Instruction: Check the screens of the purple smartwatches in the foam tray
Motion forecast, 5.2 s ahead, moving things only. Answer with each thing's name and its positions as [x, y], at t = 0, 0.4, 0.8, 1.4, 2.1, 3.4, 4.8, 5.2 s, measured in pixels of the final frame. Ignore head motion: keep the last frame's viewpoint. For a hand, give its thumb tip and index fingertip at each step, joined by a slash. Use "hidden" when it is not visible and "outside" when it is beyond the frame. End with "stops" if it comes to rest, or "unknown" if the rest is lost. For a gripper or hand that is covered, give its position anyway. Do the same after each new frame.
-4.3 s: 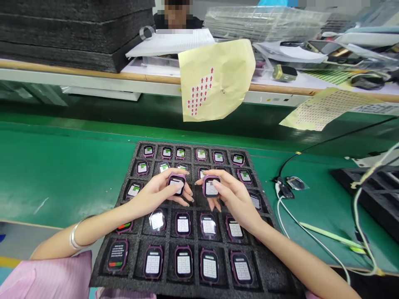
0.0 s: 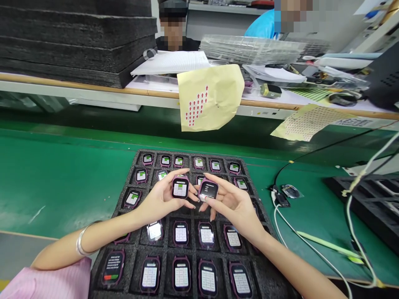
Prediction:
purple smartwatch: [180, 188] [179, 189] [177, 188] [177, 190] [179, 193] [186, 200] [186, 204] [186, 204]
purple smartwatch: [208, 191] [211, 193] [206, 197] [207, 195] [205, 201] hidden hidden hidden
left hand: [192, 197]/[192, 169] [190, 200]/[192, 173] [189, 189]/[190, 176] [189, 201]/[188, 171] [189, 210]/[190, 173] [187, 234]/[194, 176] [191, 238]/[197, 181] [191, 237]/[197, 181]
right hand: [207, 198]/[204, 172] [214, 188]/[206, 176] [209, 204]/[203, 178] [205, 207]/[203, 176] [209, 208]/[198, 193] [196, 214]/[187, 214] [199, 196]/[199, 202] [200, 196]/[200, 202]

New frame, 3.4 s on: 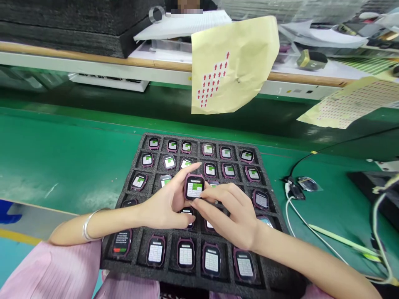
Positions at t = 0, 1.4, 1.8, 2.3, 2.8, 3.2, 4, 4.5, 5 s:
purple smartwatch: [195, 188] [195, 192] [195, 192] [194, 191] [194, 192] [192, 192] [174, 174] [168, 166] [168, 166]
purple smartwatch: hidden [235, 192] [235, 192] [235, 192] [235, 192] [235, 192] [235, 192] [221, 176] [215, 176]
purple smartwatch: [261, 200] [261, 200] [261, 200] [261, 200] [261, 200] [261, 200] [261, 200] [248, 181] [248, 177]
black foam compartment tray: [197, 208] [197, 208] [197, 208] [197, 208] [197, 208] [197, 208] [183, 190] [180, 182] [180, 182]
left hand: [196, 222]/[205, 162] [200, 227]/[208, 169] [200, 226]/[209, 168] [199, 226]/[208, 169] [202, 219]/[208, 168] [202, 209]/[205, 168] [184, 186]/[189, 166] [209, 181]/[212, 169] [214, 179]/[219, 167]
right hand: [206, 202]/[196, 202] [211, 185]/[211, 192] [212, 185]/[212, 191] [205, 195]/[205, 200] [220, 208]/[214, 211] [244, 204]/[239, 194] [266, 219]/[261, 206] [233, 184]/[236, 171] [246, 178]/[246, 161]

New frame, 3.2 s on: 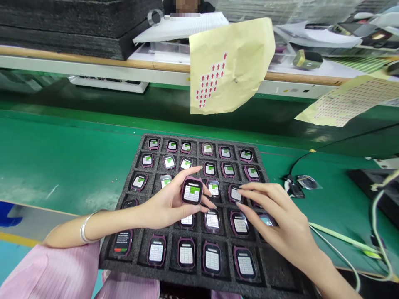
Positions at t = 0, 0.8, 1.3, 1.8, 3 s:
purple smartwatch: [192, 191] [176, 174] [168, 166] stops
purple smartwatch: [235, 194] [235, 194] [221, 175] [214, 174] [184, 164]
purple smartwatch: [260, 192] [260, 192] [245, 178] [246, 173] [224, 171]
black foam compartment tray: [197, 208] [185, 190] [180, 181] stops
left hand: [202, 207]/[205, 166] [184, 186]/[189, 165] [209, 180]/[212, 168] [214, 178]/[219, 166] [193, 163]/[200, 155]
right hand: [244, 202]/[239, 192] [266, 217]/[261, 204] [233, 183]/[236, 170] [246, 176]/[245, 160] [226, 167]/[216, 161]

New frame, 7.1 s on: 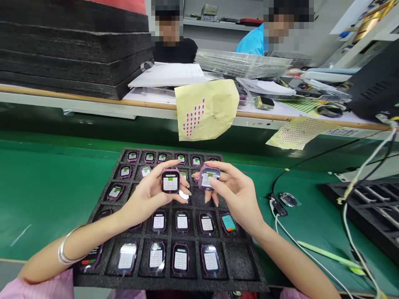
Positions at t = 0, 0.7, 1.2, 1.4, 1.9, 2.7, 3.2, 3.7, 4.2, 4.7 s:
purple smartwatch: [170, 181] [167, 177] [166, 178] [164, 177] [170, 179] [187, 193] [199, 198] stops
purple smartwatch: [209, 179] [204, 176] [203, 183] [202, 183] [206, 186] [221, 192] [220, 196] [220, 196] hidden hidden
purple smartwatch: [207, 223] [207, 223] [207, 223] [207, 223] [207, 223] [207, 223] [207, 223] [192, 207] [173, 188] [171, 192]
purple smartwatch: [228, 222] [228, 222] [228, 222] [228, 222] [228, 222] [228, 222] [226, 223] [227, 219] [203, 206] [201, 206]
left hand: [179, 193]/[182, 161] [181, 190]/[179, 156] [176, 180]/[179, 159] [175, 173]/[178, 159] [183, 190]/[180, 159] [193, 204]/[195, 178] [205, 212]/[204, 194] [208, 232]/[204, 214] [179, 200]/[179, 180] [172, 202]/[181, 178]
right hand: [209, 178]/[206, 162] [203, 184]/[202, 160] [208, 176]/[199, 167] [208, 182]/[199, 165] [205, 197]/[202, 166] [220, 202]/[217, 178] [233, 228]/[222, 215] [228, 227]/[221, 211] [204, 220]/[200, 192] [203, 210]/[199, 193]

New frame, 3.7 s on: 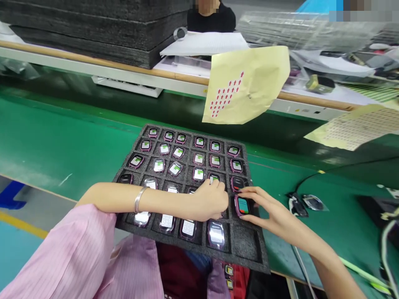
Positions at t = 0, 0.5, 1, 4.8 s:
purple smartwatch: [210, 184] [197, 164] [194, 167] hidden
purple smartwatch: [243, 206] [223, 187] [222, 186] [269, 180]
left hand: [219, 213]/[218, 197] [201, 176]/[202, 158] [193, 177]/[204, 157] unknown
right hand: [243, 214]/[237, 198] [222, 199]/[221, 174] [223, 190]/[220, 174] [265, 190]/[269, 167]

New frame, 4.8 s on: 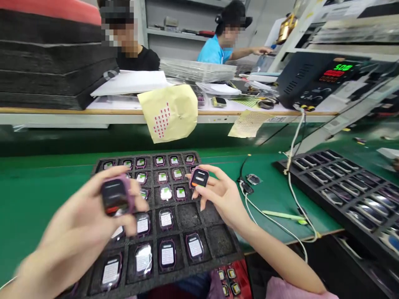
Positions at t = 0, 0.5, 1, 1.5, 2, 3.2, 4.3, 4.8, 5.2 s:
purple smartwatch: hidden [151, 194] [149, 193] [150, 193] [150, 194] [186, 207] [182, 191] [179, 191] hidden
purple smartwatch: [199, 179] [189, 190] [188, 190] [187, 192] [187, 196] [209, 210] [199, 189] stops
black foam compartment tray: [155, 213] [155, 213] [155, 213] [155, 213] [155, 213] [155, 213] [148, 192] [148, 188] [148, 188]
right hand: [201, 187]/[202, 167] [185, 189]/[185, 179] [184, 198]/[182, 176] [187, 200]/[182, 178] [188, 201]/[182, 181] [214, 220]/[210, 206] [181, 236]/[179, 241] [180, 206]/[174, 200] [157, 201]/[155, 189]

